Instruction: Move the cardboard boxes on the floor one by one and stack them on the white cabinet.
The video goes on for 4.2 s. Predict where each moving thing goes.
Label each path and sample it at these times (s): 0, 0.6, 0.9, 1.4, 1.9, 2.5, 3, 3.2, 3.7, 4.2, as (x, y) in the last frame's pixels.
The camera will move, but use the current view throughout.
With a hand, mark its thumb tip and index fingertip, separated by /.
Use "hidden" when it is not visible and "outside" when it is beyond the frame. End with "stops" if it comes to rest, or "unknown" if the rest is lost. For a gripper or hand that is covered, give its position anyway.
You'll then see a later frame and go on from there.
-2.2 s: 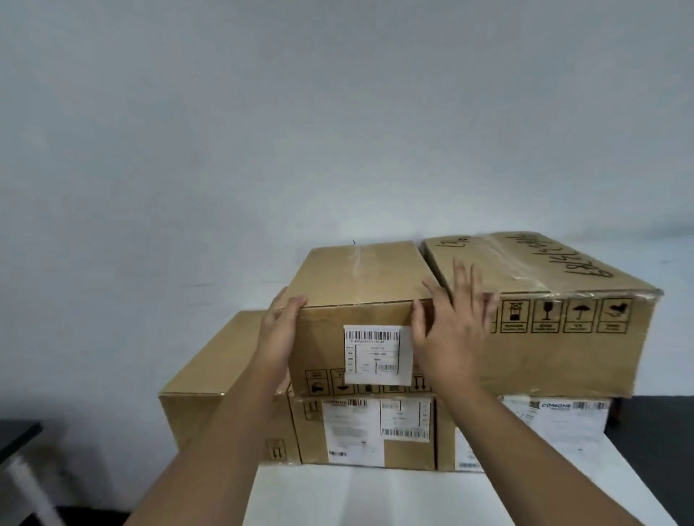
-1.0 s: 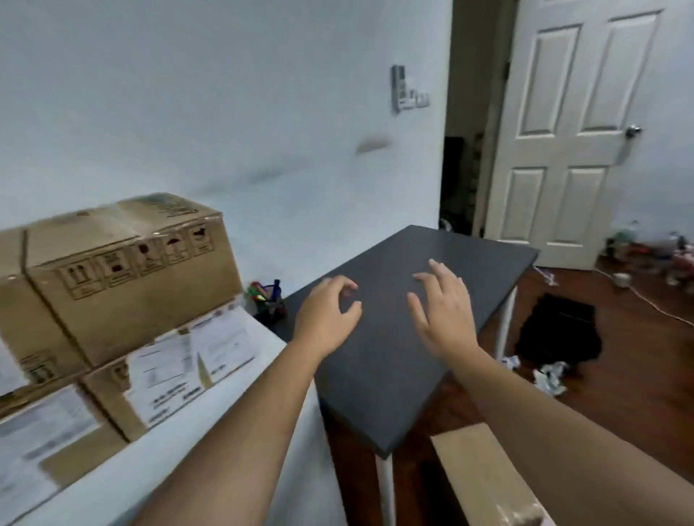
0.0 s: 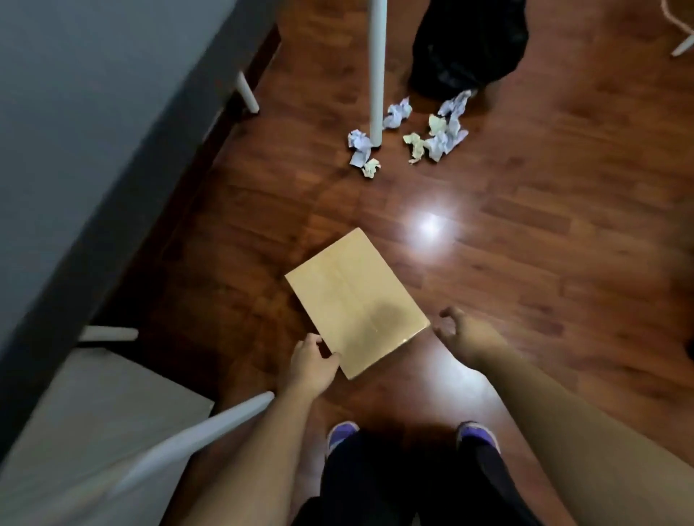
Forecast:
cardboard box with large white shipping labels: (357, 302) (369, 293) (491, 269) hidden hidden hidden hidden hidden hidden hidden
left hand: (339, 349)/(321, 337) (355, 324)/(340, 317) (430, 238)/(410, 227) unknown
right hand: (434, 324)/(441, 313) (404, 302)/(418, 293) (585, 234)/(576, 246) unknown

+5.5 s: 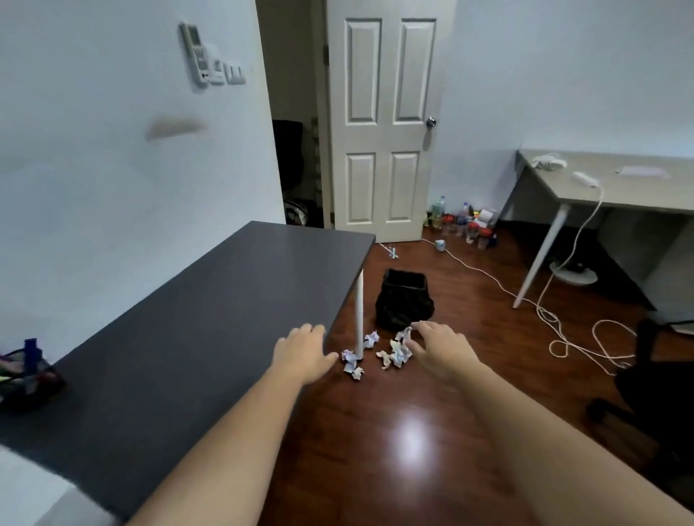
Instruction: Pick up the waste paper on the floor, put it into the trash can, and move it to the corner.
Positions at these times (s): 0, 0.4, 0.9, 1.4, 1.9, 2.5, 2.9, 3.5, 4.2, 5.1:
twisted crumpled white paper: (371, 339) (371, 339) (371, 339) (371, 339) (371, 339) (371, 339) (371, 339) (371, 339) (383, 353) (403, 282)
crumpled pale yellow paper: (384, 359) (384, 359) (384, 359) (384, 359) (384, 359) (381, 359) (374, 289) (406, 286) (406, 286) hidden
large crumpled white paper: (400, 357) (400, 357) (400, 357) (400, 357) (400, 357) (396, 352) (396, 275) hidden hidden hidden
crumpled pale yellow paper: (395, 346) (395, 346) (395, 346) (395, 346) (395, 346) (395, 343) (396, 291) (412, 341) stops
crumpled white printed paper: (403, 334) (403, 334) (403, 334) (403, 334) (403, 334) (403, 334) (403, 334) (403, 334) (406, 337) (411, 286)
left hand: (338, 351)/(323, 333) (391, 272)/(384, 264) (421, 245)/(411, 242) (404, 270)/(394, 270) (396, 340)/(385, 335) (389, 358)/(386, 360) (382, 290)/(382, 287) (390, 271)/(390, 267) (383, 350)/(380, 350) (401, 276)/(400, 272)
right hand: (405, 337)/(410, 321) (441, 281)/(446, 275) (455, 240)/(454, 238) (420, 262)/(416, 262) (405, 333)/(397, 329) (402, 347)/(401, 345) (399, 277)/(399, 276) (404, 273)/(403, 272) (406, 340)/(401, 343) (411, 279)/(408, 278)

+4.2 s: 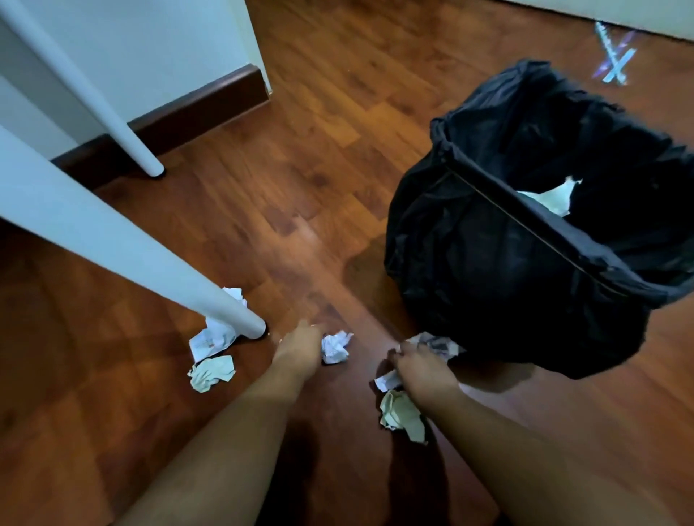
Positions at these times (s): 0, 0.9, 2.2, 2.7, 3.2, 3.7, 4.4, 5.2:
trash can with black liner: (537, 222) (537, 222) (537, 222) (537, 222) (537, 222) (537, 222) (561, 217) (421, 237)
crumpled white paper sheet: (215, 331) (215, 331) (215, 331) (215, 331) (215, 331) (219, 332) (352, 214) (442, 172)
small crumpled pale yellow paper: (211, 372) hidden (292, 298) (553, 62) (513, 166) hidden hidden hidden
twisted crumpled white paper: (334, 347) (539, 170) hidden hidden hidden hidden hidden hidden
crumpled pale yellow paper: (402, 414) (402, 414) (335, 299) (685, 56) hidden hidden hidden hidden
crumpled white printed paper: (425, 352) (577, 211) (577, 211) (577, 211) (577, 211) (577, 211) (577, 211) hidden
left hand: (325, 348)/(326, 339) (555, 116)/(580, 87) (293, 309)/(291, 287) (565, 79)/(587, 9) (312, 346)/(306, 341) (236, 358)/(223, 318) (339, 230)/(339, 231) (375, 226)/(381, 195)
right hand: (412, 367)/(399, 359) (618, 167)/(602, 156) (339, 303)/(336, 297) (634, 114)/(638, 74) (322, 255)/(321, 221) (370, 409)/(327, 350) (410, 192)/(421, 174) (402, 260)/(394, 243)

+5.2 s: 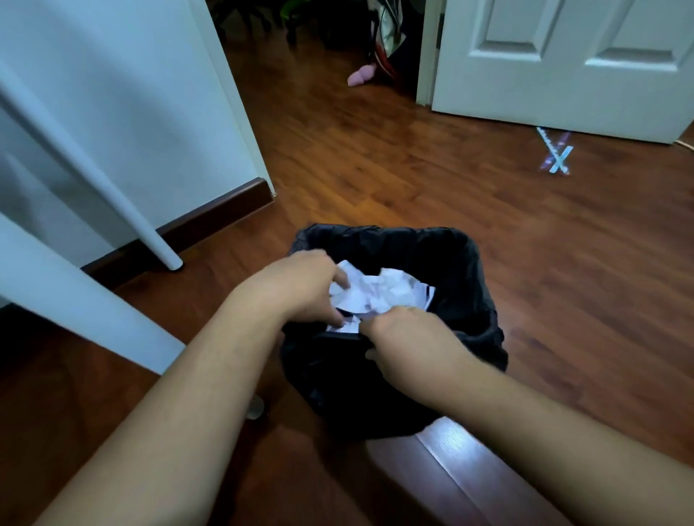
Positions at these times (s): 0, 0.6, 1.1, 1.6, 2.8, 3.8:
trash can with black liner: (393, 320) (387, 316) (456, 307) hidden outside outside
crumpled white paper sheet: (374, 291) (376, 252) stops
left hand: (346, 319)/(351, 292) (292, 283)/(284, 266) unknown
right hand: (365, 346)/(360, 331) (468, 274)/(477, 262) outside unknown

